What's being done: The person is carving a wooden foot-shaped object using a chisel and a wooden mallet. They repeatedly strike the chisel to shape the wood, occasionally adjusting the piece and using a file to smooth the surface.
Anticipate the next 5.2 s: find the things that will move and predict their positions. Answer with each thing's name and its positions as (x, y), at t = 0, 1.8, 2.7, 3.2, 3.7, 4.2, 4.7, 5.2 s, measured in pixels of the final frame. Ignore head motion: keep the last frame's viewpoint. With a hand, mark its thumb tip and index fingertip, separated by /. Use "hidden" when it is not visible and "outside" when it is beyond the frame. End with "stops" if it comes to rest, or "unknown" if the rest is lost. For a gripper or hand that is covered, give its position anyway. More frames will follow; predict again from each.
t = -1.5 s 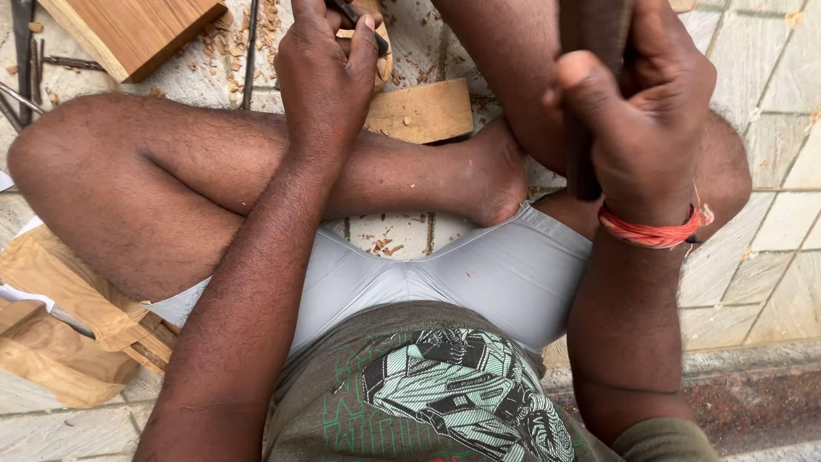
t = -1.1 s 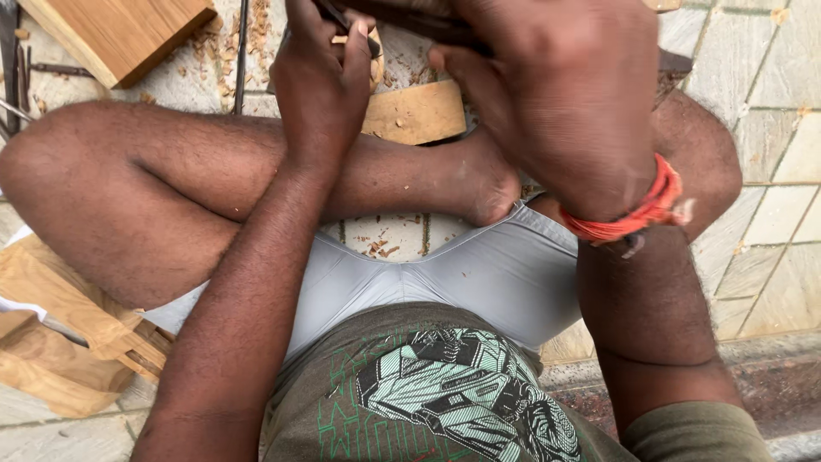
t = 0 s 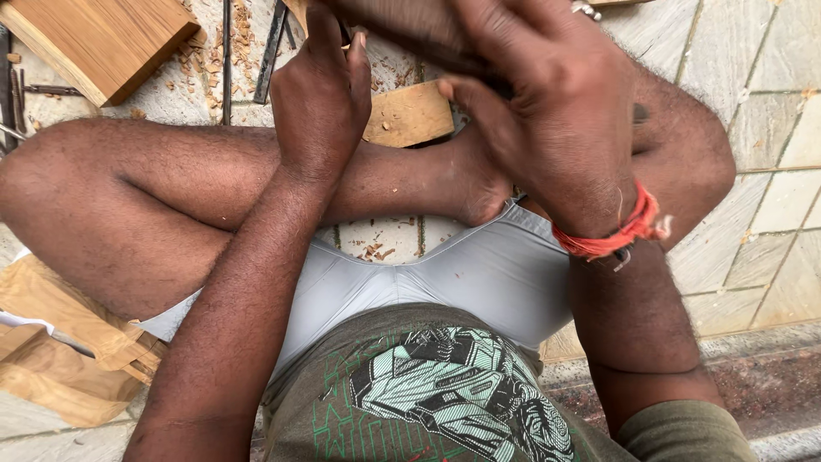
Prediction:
dark wooden mallet: (430, 32) (492, 39) (441, 50) (533, 40) (608, 54) (595, 47) (612, 10) (597, 25)
slim steel chisel: (344, 36) hidden hidden (350, 55) (315, 47) (263, 27) (225, 12) (217, 10)
right hand: (457, 92)/(460, 1) (475, 84)/(500, 9) (461, 95)/outside (505, 90)/outside (620, 19)/outside (597, 30)/outside (606, 25)/outside (595, 26)/outside

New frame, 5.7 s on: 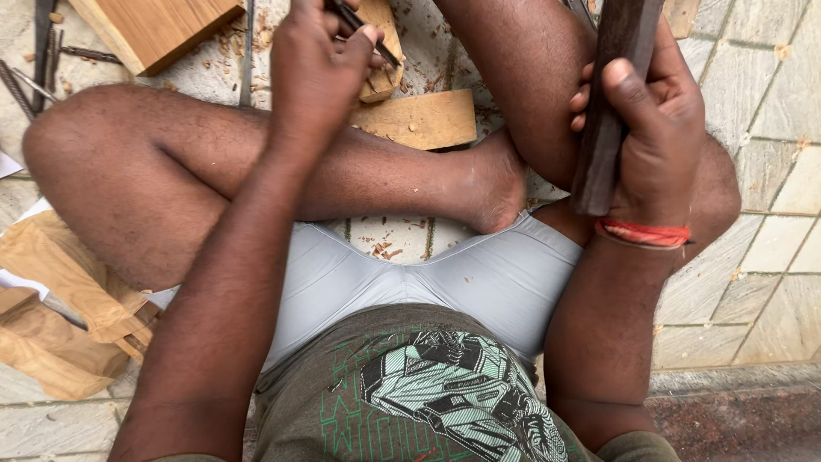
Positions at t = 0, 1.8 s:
thin dark chisel: (362, 31) (413, 51)
left hand: (371, 27)/outside (411, 25)/(402, 32)
right hand: (611, 68)/(635, 10) (613, 40)/(628, 10)

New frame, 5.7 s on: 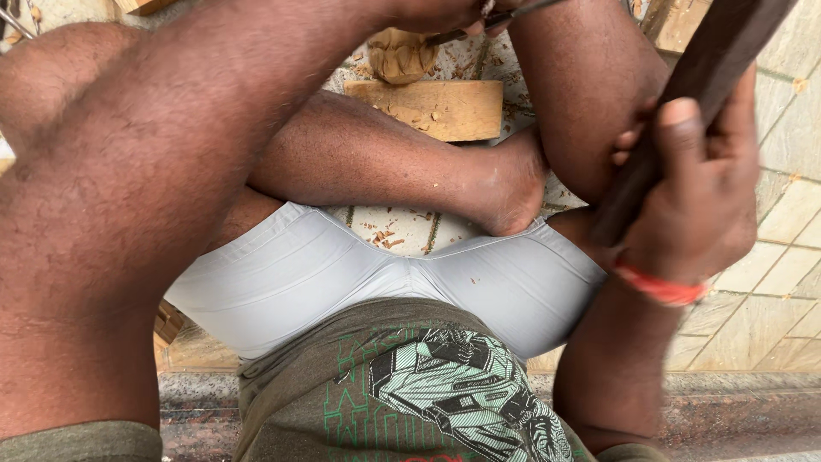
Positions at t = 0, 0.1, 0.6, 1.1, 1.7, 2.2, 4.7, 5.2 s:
dark wooden mallet: (699, 90) (651, 83) (618, 93) (625, 88) (642, 87) (589, 69) outside outside
thin dark chisel: (500, 18) (510, 16) (457, 14) (504, 16) (519, 19) (515, 22) hidden (422, 31)
left hand: (475, 6)/(464, 16) (477, 6)/(467, 18) (498, 9)/(478, 27) (507, 4)/(482, 30) (507, 3)/(474, 35) (508, 9)/(481, 35) unknown
right hand: (665, 116)/(715, 58) (612, 125)/(689, 68) (575, 138)/(645, 83) (583, 135)/(660, 86) (577, 142)/(670, 101) (546, 143)/(643, 102) outside (555, 18)/(582, 22)

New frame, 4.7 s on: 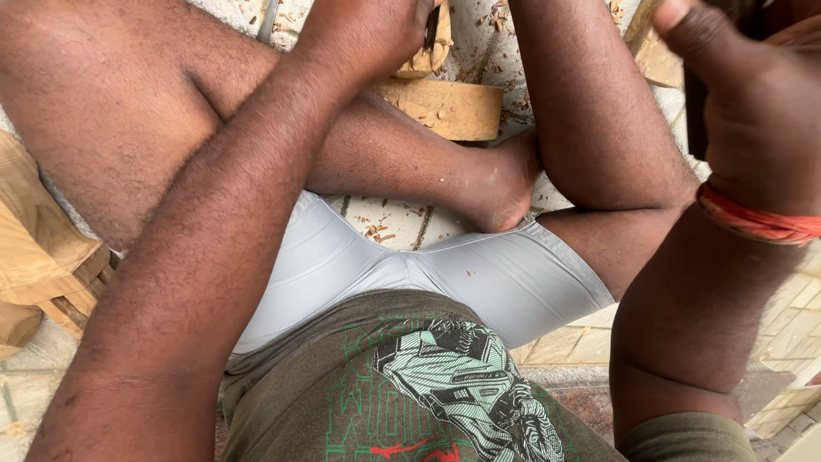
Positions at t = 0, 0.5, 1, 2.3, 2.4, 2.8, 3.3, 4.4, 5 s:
dark wooden mallet: (718, 26) (671, 8) hidden (669, 82) (695, 104) (677, 119) (652, 93) (689, 76) (667, 106)
thin dark chisel: hidden (427, 29) (426, 30) (452, 18) outside (452, 12) (441, 14) outside outside
wide flat chisel: hidden hidden hidden hidden hidden hidden hidden outside (396, 2)
right hand: (670, 12)/outside (587, 31)/(613, 37) (578, 14)/(608, 24) (622, 127)/(687, 38) (675, 137)/(707, 72) (666, 132)/(665, 111) (627, 109)/(665, 41) (699, 83)/(675, 75) (699, 91)/(674, 70)

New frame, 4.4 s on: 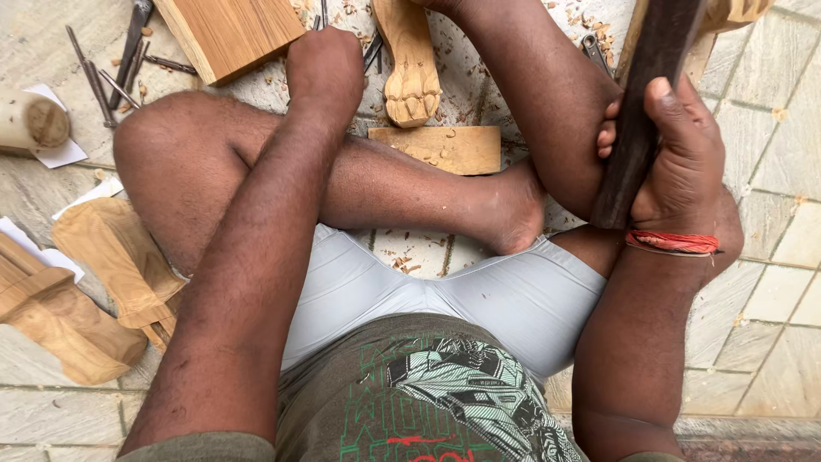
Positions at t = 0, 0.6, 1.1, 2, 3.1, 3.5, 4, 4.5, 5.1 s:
dark wooden mallet: (654, 77) (644, 107) (626, 119) (588, 95) (572, 118) (591, 123) (494, 113) (592, 137) (486, 95)
thin dark chisel: (323, 15) (330, 69) stops
wide flat chisel: (372, 54) (398, 67) (426, 82) (437, 89) (434, 89) (445, 86) (429, 82) (414, 79) (405, 81)
left hand: (355, 79)/(328, 68) (344, 81)/(316, 78) (432, 77)/(424, 80) (441, 79)/(444, 70) (433, 91)/(433, 86) (435, 94)/(445, 84) (431, 105)/(455, 101) (413, 73)/(400, 80) (420, 90)/(396, 92)
right hand: (662, 81)/(644, 78) (666, 88)/(646, 74) (646, 94)/(628, 79) (542, 112)/(576, 62) (532, 173)/(616, 110) (539, 174)/(641, 123) (508, 178)/(561, 133) (563, 161)/(624, 114) (528, 138)/(535, 99)

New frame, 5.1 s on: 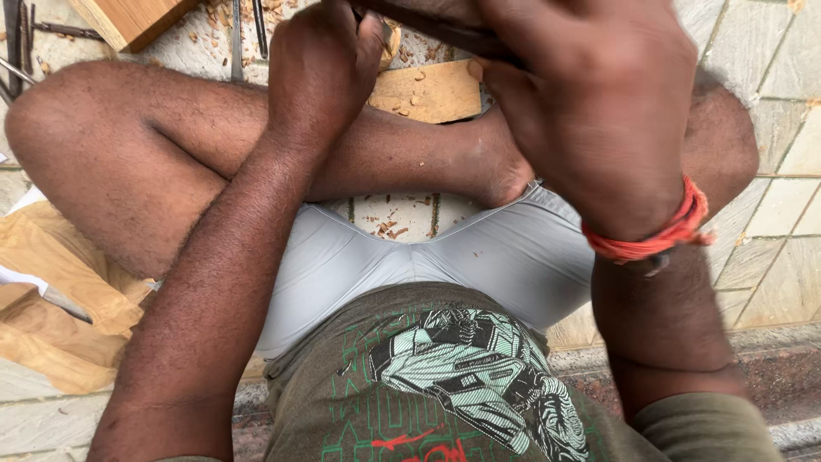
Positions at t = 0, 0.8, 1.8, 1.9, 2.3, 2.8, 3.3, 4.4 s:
dark wooden mallet: (449, 23) (514, 26) (481, 75) (498, 64) (592, 20) (659, 28) (531, 196) (524, 179)
wide flat chisel: (359, 13) (358, 8) (357, 76) (357, 82) (356, 105) (357, 83) (412, 115) (415, 103)
left hand: (378, 22)/(350, 28) (384, 29)/(362, 22) (379, 68)/(371, 80) (378, 68)/(373, 77) (367, 95)/(374, 91) (381, 64)/(379, 76) (409, 128)/(426, 104) (407, 111)/(426, 97)
right hand: (512, 76)/(514, 20) (543, 90)/(548, 8) (525, 84)/(493, 43) (532, 75)/(504, 33) (625, 78)/(640, 16) (690, 65)/(742, 29) (565, 143)/(583, 135) (537, 119)/(552, 119)

